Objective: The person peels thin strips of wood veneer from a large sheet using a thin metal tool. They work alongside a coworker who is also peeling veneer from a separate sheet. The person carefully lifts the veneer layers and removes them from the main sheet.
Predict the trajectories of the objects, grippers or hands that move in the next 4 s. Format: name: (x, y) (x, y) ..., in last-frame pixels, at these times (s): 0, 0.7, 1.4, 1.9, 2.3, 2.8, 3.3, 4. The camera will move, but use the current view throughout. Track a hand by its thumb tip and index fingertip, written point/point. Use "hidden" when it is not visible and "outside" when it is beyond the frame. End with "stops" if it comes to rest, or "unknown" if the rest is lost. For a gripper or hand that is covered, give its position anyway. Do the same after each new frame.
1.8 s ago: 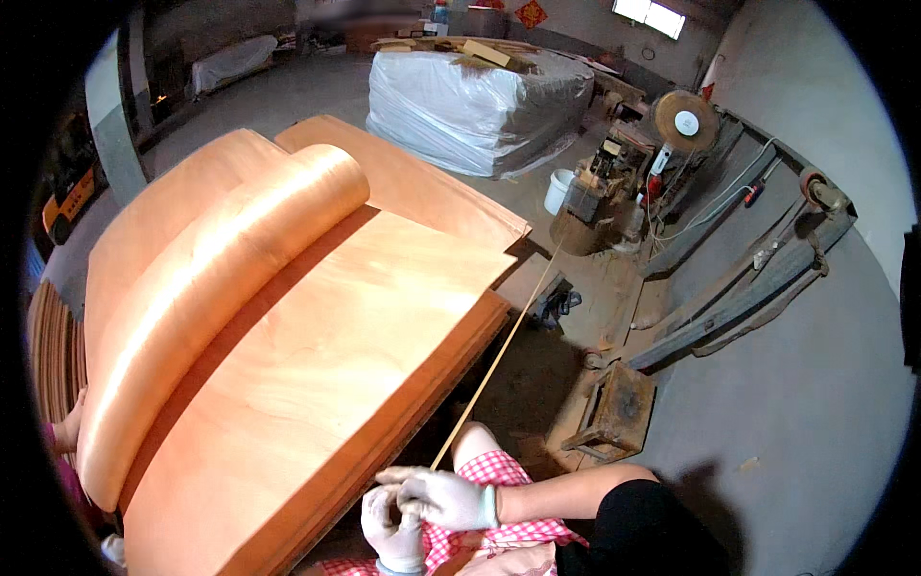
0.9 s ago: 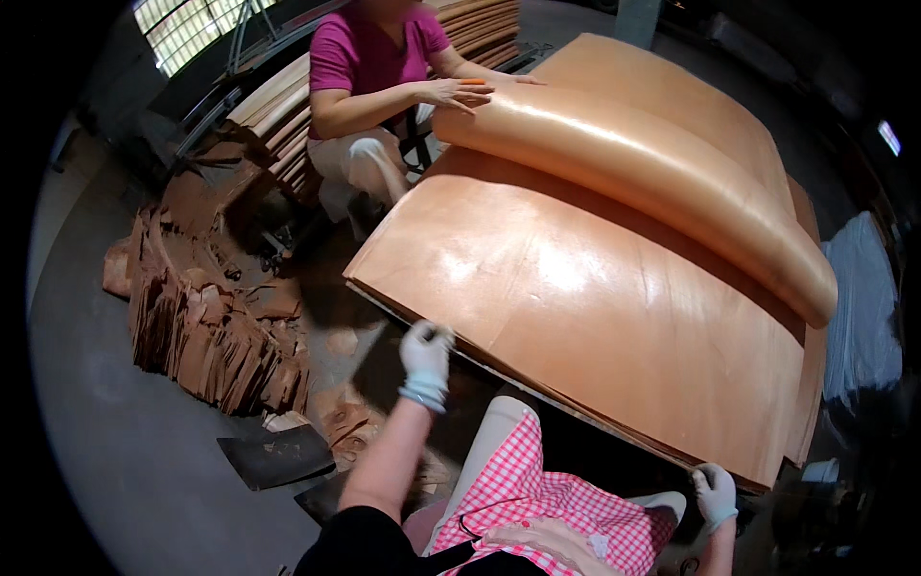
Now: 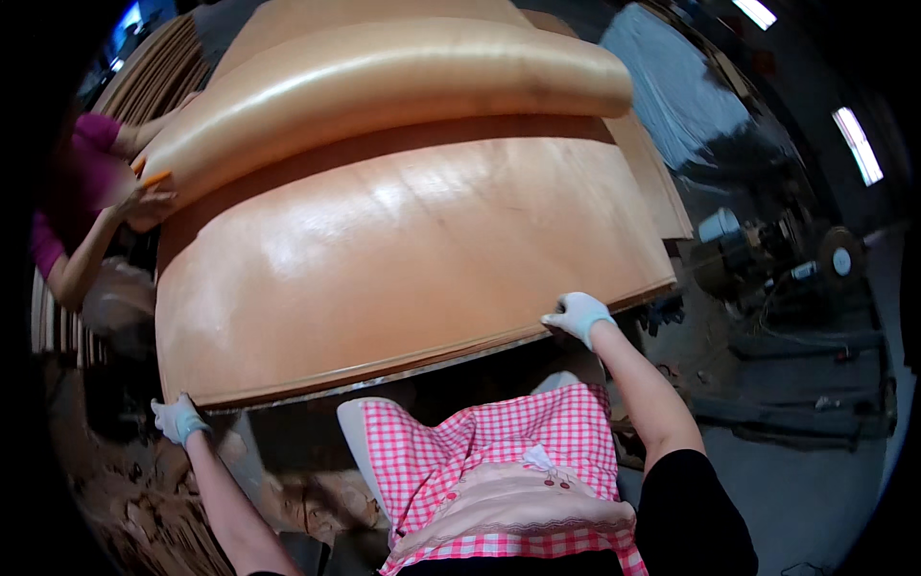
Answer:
thin tan veneer tape strip: (377, 366) (522, 322) (497, 335) (426, 360) hidden hidden hidden hidden
thin tan veneer tape strip: hidden hidden (704, 276) (651, 328) (455, 361) (321, 372) (338, 368) (484, 333)
left hand: (175, 394)/(152, 399) (474, 332)/(444, 283) (476, 329)/(457, 299) (530, 404)/(525, 394) (372, 377)/(369, 377) (181, 395)/(177, 398) (185, 393)/(168, 401) (475, 324)/(435, 281)
right hand: (540, 320)/(556, 315) (598, 301)/(591, 297) (649, 288)/(651, 289) (525, 411)/(519, 397) (543, 349)/(542, 346) (546, 316)/(554, 310) (534, 317)/(547, 311) (498, 322)/(514, 319)

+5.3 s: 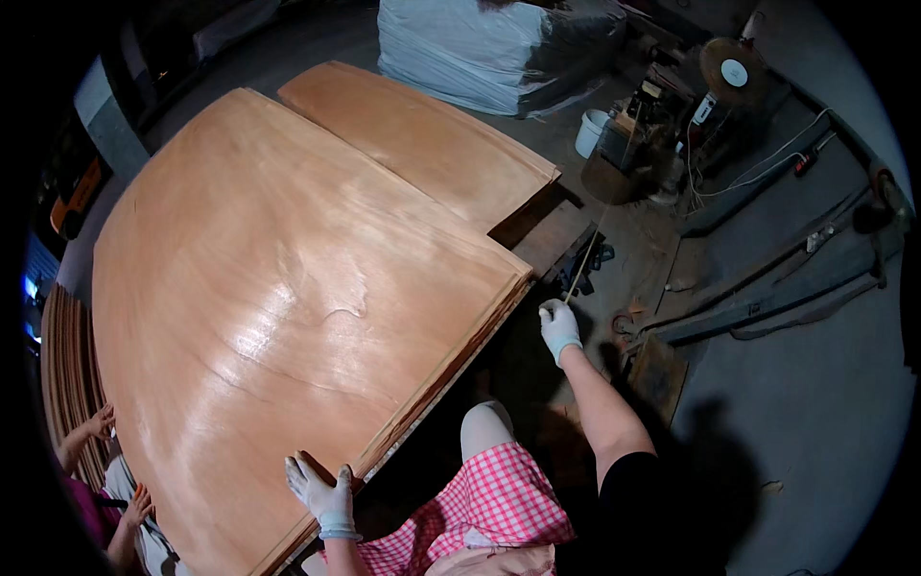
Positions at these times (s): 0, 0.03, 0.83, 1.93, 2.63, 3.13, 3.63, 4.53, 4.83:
thin tan veneer tape strip: (406, 409) (406, 409) (394, 427) (387, 443) stops
left hand: (344, 473)/(292, 454) (345, 472)/(293, 453) (344, 477)/(291, 459) (295, 495)/(262, 496) (245, 548)/(233, 560) outside (233, 547)/(214, 555) (305, 479)/(273, 467) (303, 483)/(270, 471)
right hand: (539, 312)/(540, 305) (538, 314)/(539, 303) (508, 277)/(511, 255) (340, 455)/(323, 421) (355, 438)/(334, 408) (354, 437)/(334, 406) (347, 445)/(331, 410) (373, 358)/(374, 326) (459, 294)/(474, 267)

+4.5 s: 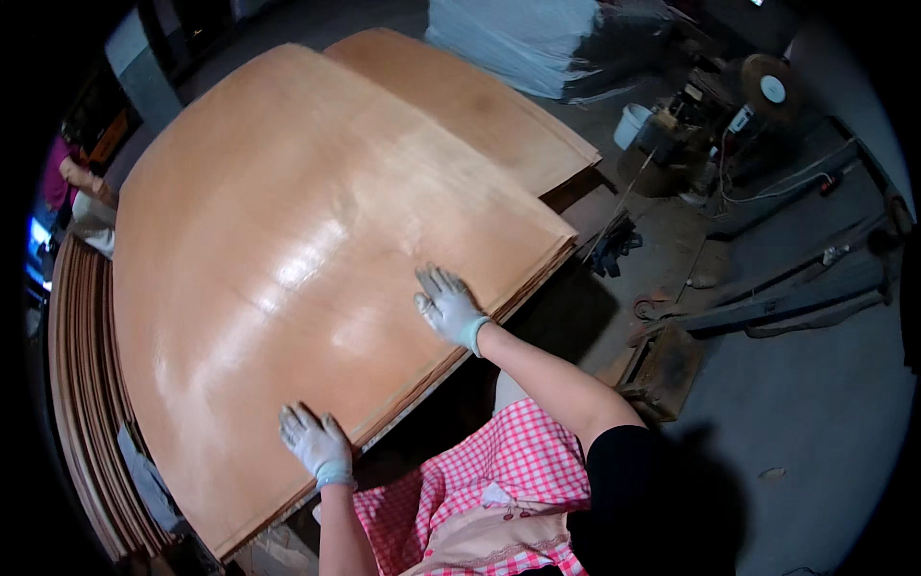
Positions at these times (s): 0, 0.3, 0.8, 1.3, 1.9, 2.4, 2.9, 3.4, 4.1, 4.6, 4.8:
large wood veneer sheets: (302, 259) (302, 259) (302, 259) (302, 259) (302, 259) (302, 259) (302, 259) (302, 259) (145, 437) (147, 452) (146, 449)
left hand: (326, 418)/(294, 404) (323, 423)/(290, 408) (334, 417)/(299, 406) (261, 481)/(244, 493) (263, 488)/(244, 499) (277, 491)/(261, 502) (238, 515)/(230, 526) (235, 519)/(228, 531) (253, 549)/(253, 555) (239, 540)/(238, 547) (241, 539)/(239, 545)
right hand: (417, 298)/(420, 269) (503, 250)/(520, 227) (511, 237)/(524, 212) (402, 368)/(388, 337) (407, 373)/(394, 342) (370, 437)/(351, 409) (295, 521)/(275, 513) (289, 521)/(271, 513) (208, 509)/(210, 514) stops

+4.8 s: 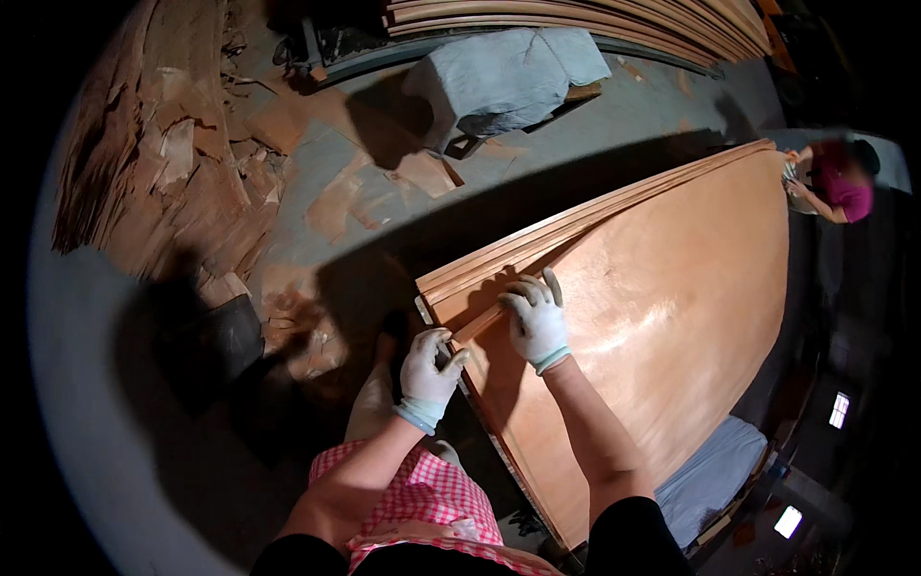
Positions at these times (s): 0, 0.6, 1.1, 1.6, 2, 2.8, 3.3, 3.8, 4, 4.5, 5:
left hand: (463, 352)/(447, 332) (472, 352)/(464, 350) (463, 341)/(454, 344) (466, 352)/(435, 328) (458, 339)/(440, 326) (453, 328)/(444, 336) (452, 319)/(449, 335) (462, 324)/(441, 331) (465, 334)/(437, 327) (459, 348)/(453, 358) (466, 344)/(458, 358)
right hand: (519, 309)/(502, 297) (506, 305)/(490, 277) (496, 298)/(483, 279) (508, 314)/(498, 306) (493, 305)/(479, 286) (481, 298)/(478, 289) (486, 287)/(474, 281) (478, 298)/(474, 294) (479, 299)/(472, 289) (508, 411)/(515, 385) (480, 293)/(468, 271)

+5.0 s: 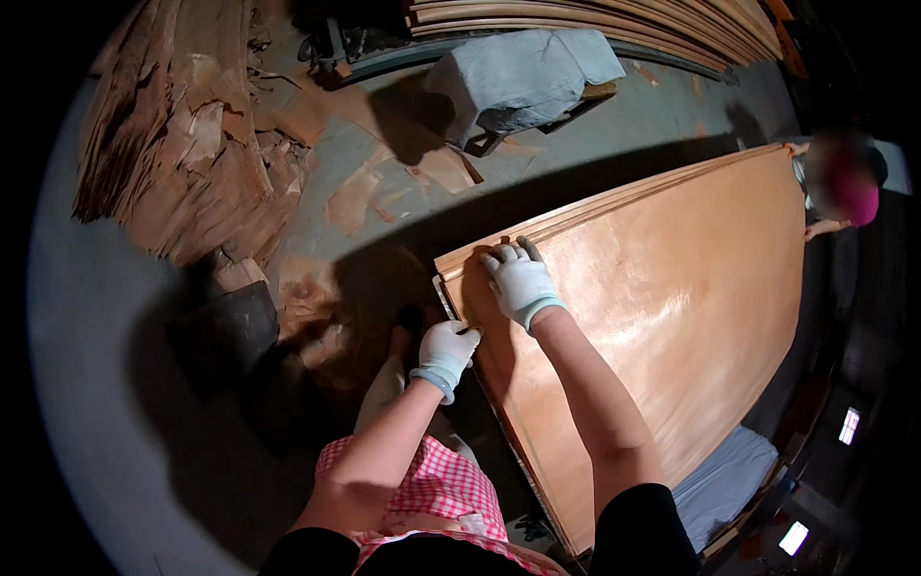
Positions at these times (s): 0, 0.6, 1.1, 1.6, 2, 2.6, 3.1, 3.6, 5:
left hand: (481, 329)/(473, 343) (472, 306)/(453, 305) (470, 310)/(455, 308) (465, 313)/(454, 314) (470, 318)/(458, 315) (468, 306)/(455, 307) (464, 300)/(451, 306) (474, 320)/(450, 299) (477, 317)/(466, 316)
right hand: (497, 278)/(486, 256) (489, 278)/(493, 260) (494, 290)/(486, 264) (488, 280)/(484, 264) (489, 288)/(490, 269) (488, 281)/(495, 270) (482, 273)/(489, 260) (497, 296)/(502, 277) (497, 300)/(501, 274)

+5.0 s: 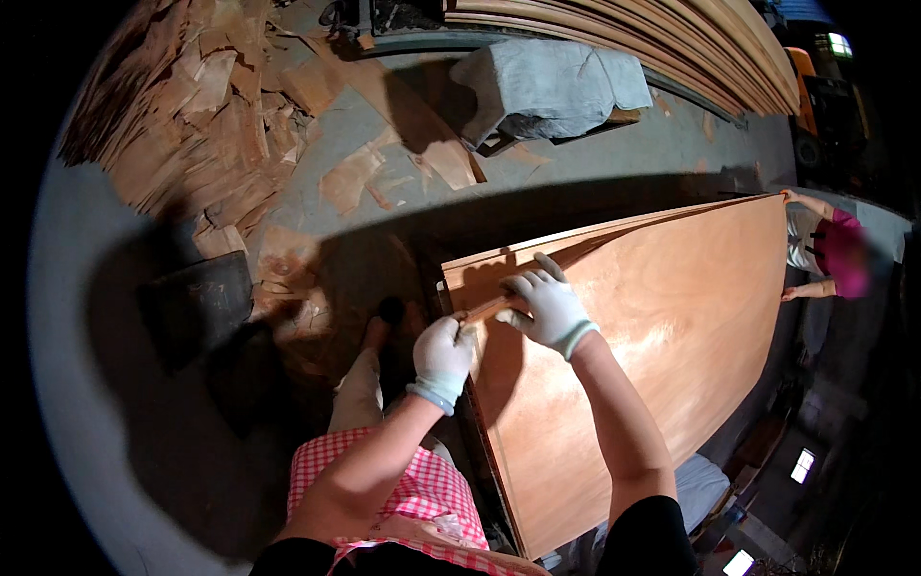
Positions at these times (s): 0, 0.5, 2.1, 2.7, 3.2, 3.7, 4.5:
left hand: (476, 327)/(464, 324) (469, 302)/(459, 308) (456, 278)/(458, 281) (464, 340)/(464, 289) (469, 316)/(455, 313) (473, 308)/(458, 295) (455, 286)/(423, 271)
right hand: (501, 314)/(509, 288) (476, 278)/(488, 271) (499, 303)/(495, 262) (505, 321)/(500, 305) (518, 314)/(533, 282) (528, 310)/(532, 284) (530, 352)/(540, 328)

